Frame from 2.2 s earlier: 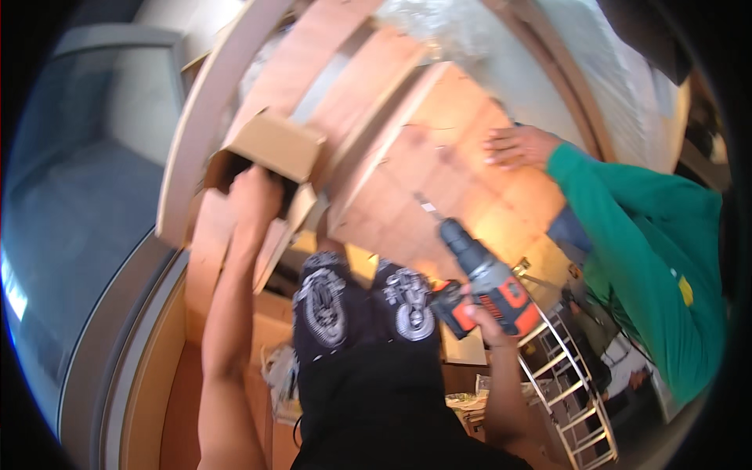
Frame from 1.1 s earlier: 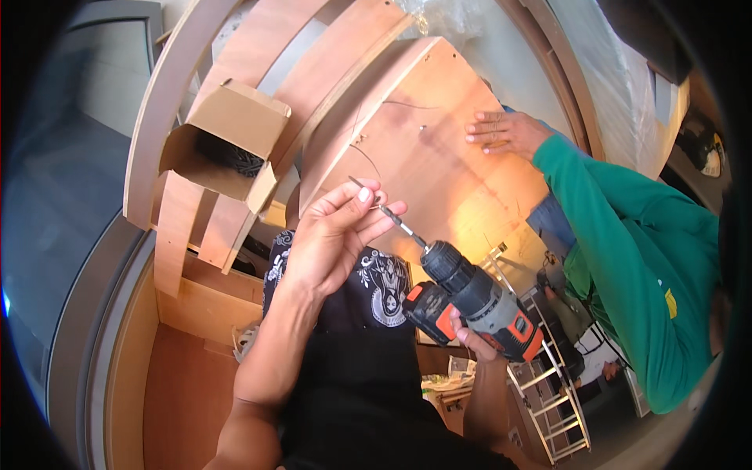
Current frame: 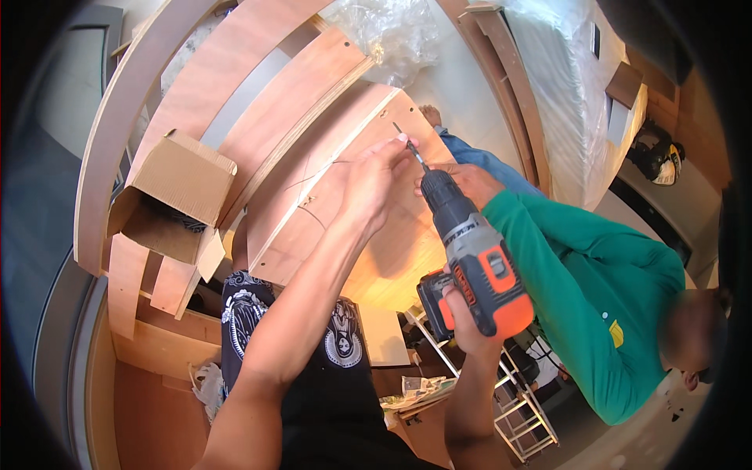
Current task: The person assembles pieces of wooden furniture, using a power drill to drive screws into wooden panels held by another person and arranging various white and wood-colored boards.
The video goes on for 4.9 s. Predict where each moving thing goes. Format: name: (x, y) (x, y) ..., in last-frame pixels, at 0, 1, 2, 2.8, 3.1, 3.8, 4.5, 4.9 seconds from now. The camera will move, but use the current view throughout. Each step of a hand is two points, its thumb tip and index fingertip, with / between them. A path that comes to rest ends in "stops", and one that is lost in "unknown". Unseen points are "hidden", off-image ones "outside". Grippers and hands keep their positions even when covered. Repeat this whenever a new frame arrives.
orange and black cordless drill: (474, 258) (504, 192) (503, 148) (495, 160) (477, 164) (468, 151) (445, 284) (455, 292)
black screw: (399, 132) (387, 116) (382, 110) (381, 106) (377, 106) hidden hidden hidden
left hand: (399, 138)/(414, 143) (376, 153)/(353, 127) (377, 150)/(356, 126) (376, 149)/(354, 122) (375, 149)/(353, 123) (340, 180)/(325, 147) (187, 202)/(180, 198) (168, 204)/(162, 202)
right hand: (449, 291)/(464, 258) (494, 228)/(491, 215) (498, 192)/(491, 167) (480, 199)/(480, 168) (474, 192)/(459, 157) (457, 184)/(448, 162) (423, 314)/(450, 265) (430, 313)/(455, 263)

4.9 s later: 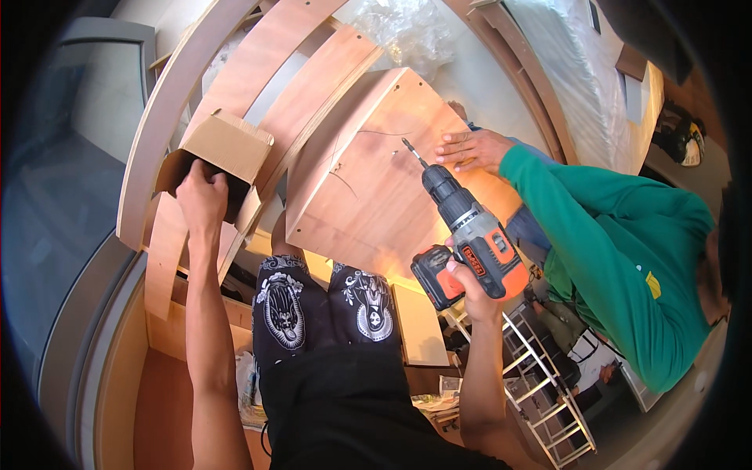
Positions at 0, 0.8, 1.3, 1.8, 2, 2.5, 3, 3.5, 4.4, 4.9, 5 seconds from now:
orange and black cordless drill: (477, 241) (490, 248) (503, 236) (514, 170) (510, 162) (509, 118) (504, 109) (510, 161) (403, 253) (414, 245) (414, 246)
black screw: hidden (368, 136) (380, 124) (407, 98) (404, 97) (393, 87) (388, 85) (409, 95) (346, 168) (350, 167) (353, 167)
left hand: (212, 174)/(206, 173) (370, 139)/(383, 136) (387, 128)/(401, 130) (412, 101)/(426, 104) (410, 99)/(425, 105) (420, 106)/(408, 103) (543, 110)/(481, 69) (406, 90)/(422, 91) (347, 177)/(367, 188) (350, 174)/(369, 183) (351, 175)/(371, 183)
right hand: (453, 263)/(474, 214) (467, 276)/(490, 215) (480, 260)/(496, 203) (499, 206)/(496, 178) (498, 193)/(493, 166) (508, 157)/(500, 143) (510, 146)/(506, 126) (502, 202)/(501, 172) (398, 278)/(408, 216) (407, 272)/(414, 215) (406, 267)/(413, 208)

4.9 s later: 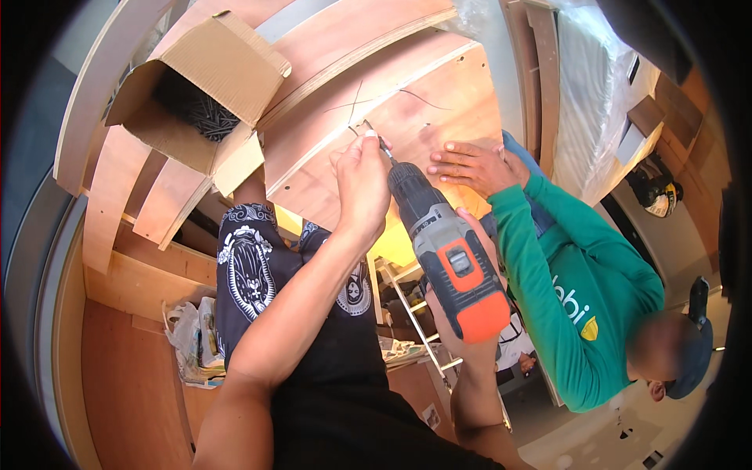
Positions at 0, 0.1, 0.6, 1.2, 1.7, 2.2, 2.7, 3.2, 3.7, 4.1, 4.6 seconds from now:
orange and black cordless drill: (452, 256) (455, 259) (443, 249) (440, 248) (434, 247) (429, 243) (427, 235) (422, 223) (422, 225) (426, 222) (419, 213)
black screw: (370, 127) (373, 127) (369, 127) (356, 126) (354, 126) (356, 124) (356, 118) (357, 113) (358, 115) hidden hidden
left hand: (369, 135)/(387, 152) (370, 136)/(390, 152) (385, 163)/(422, 168) (417, 185)/(445, 207) (411, 182)/(438, 201) (403, 172)/(432, 198) (399, 170)/(436, 192) (393, 160)/(432, 179) (396, 163)/(430, 182) (396, 160)/(437, 177) (385, 149)/(432, 165)
right hand: (437, 281)/(460, 224) (438, 277)/(463, 217) (433, 269)/(452, 205) (423, 264)/(454, 196) (421, 261)/(448, 192) (417, 258)/(443, 189) (416, 250)/(441, 179) (414, 237)/(432, 169) (416, 236)/(431, 164) (423, 229)/(431, 159) (419, 229)/(425, 149)

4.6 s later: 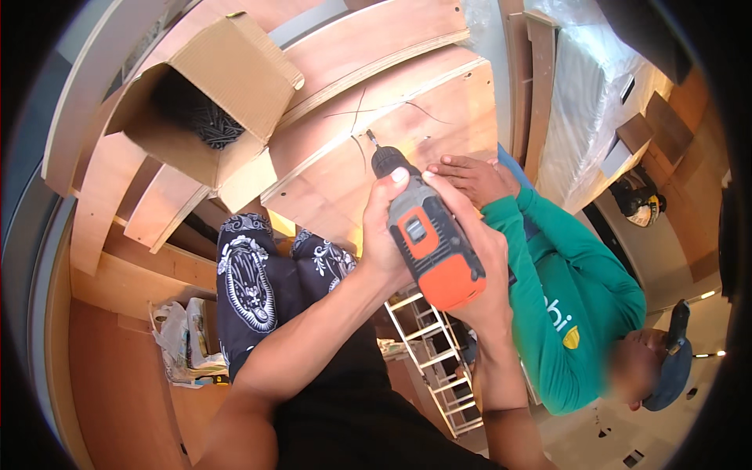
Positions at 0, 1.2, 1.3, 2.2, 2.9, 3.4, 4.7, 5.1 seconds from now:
orange and black cordless drill: (425, 235) (401, 326) (399, 328) (368, 343) (385, 325) (361, 335) (347, 340) (329, 369)
L-shaped plywood panel assembly: (382, 141) (382, 141) (382, 141) (393, 154) (363, 134) (352, 120) (453, 116) (453, 116)
left hand: (396, 171)/(437, 188) (227, 108)/(237, 96) (226, 109)/(237, 97) (335, 215)/(332, 196) (336, 193)/(339, 193) (344, 198)/(334, 203) (201, 112)/(188, 98) (223, 180)/(217, 158)
right hand: (424, 250)/(437, 177) (398, 347)/(424, 315) (395, 347)/(422, 316) (356, 365)/(374, 343) (377, 341)/(384, 334) (355, 344)/(371, 324) (333, 353)/(358, 338) (317, 373)/(342, 363)

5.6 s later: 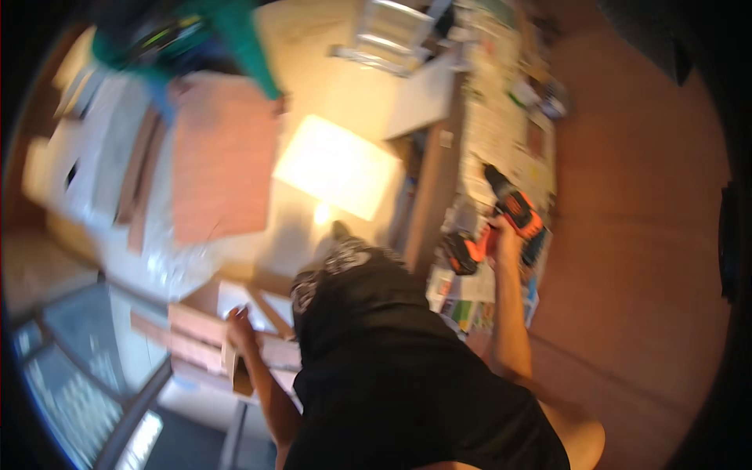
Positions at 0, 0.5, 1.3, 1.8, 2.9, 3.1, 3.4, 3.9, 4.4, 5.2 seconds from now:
orange and black cordless drill: (508, 217) (509, 235) (503, 219) (494, 233) stops
flat white board: (337, 167) (337, 167) (337, 167) (337, 167) (351, 180) (346, 189) (352, 185) (360, 174) (339, 190) (374, 204)
left hand: (262, 303)/(256, 303) (226, 260)/(222, 288) (166, 151)/(175, 142) (314, 226)/(315, 223) (308, 158)/(300, 164) (310, 162)/(293, 166) (305, 161)/(289, 166) (304, 155)/(295, 167) (279, 164)/(270, 175) (351, 153)/(348, 152)
right hand: (505, 225)/(507, 218) (511, 235)/(505, 231) (509, 224)/(504, 226) (429, 263)/(432, 259) (393, 215)/(403, 228) (400, 212)/(394, 223) (407, 214)/(396, 223) (415, 199)/(415, 215) (396, 239)/(393, 254) (377, 277)/(365, 287)

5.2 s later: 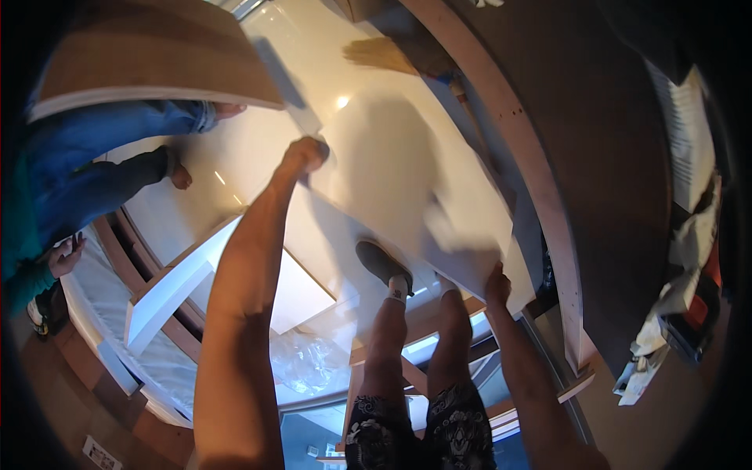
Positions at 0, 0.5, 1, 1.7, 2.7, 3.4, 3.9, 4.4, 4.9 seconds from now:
orange and black cordless drill: (698, 305) (698, 305) (698, 305) (698, 305) (708, 206) hidden outside (486, 296) (479, 371)
flat white board: (411, 188) (391, 164) (383, 148) stops
left hand: (309, 158)/(305, 159) (322, 116)/(304, 115) (309, 249)/(295, 239) (357, 379)/(356, 378) (382, 443)/(384, 440) (385, 431)/(385, 421) (374, 446)/(375, 436) (436, 462)/(441, 457) (426, 425)/(437, 418)
right hand: (497, 258)/(490, 273) (461, 249)/(448, 261) (439, 232)/(426, 234) (440, 280)/(441, 282) (700, 226)/(688, 224) unknown

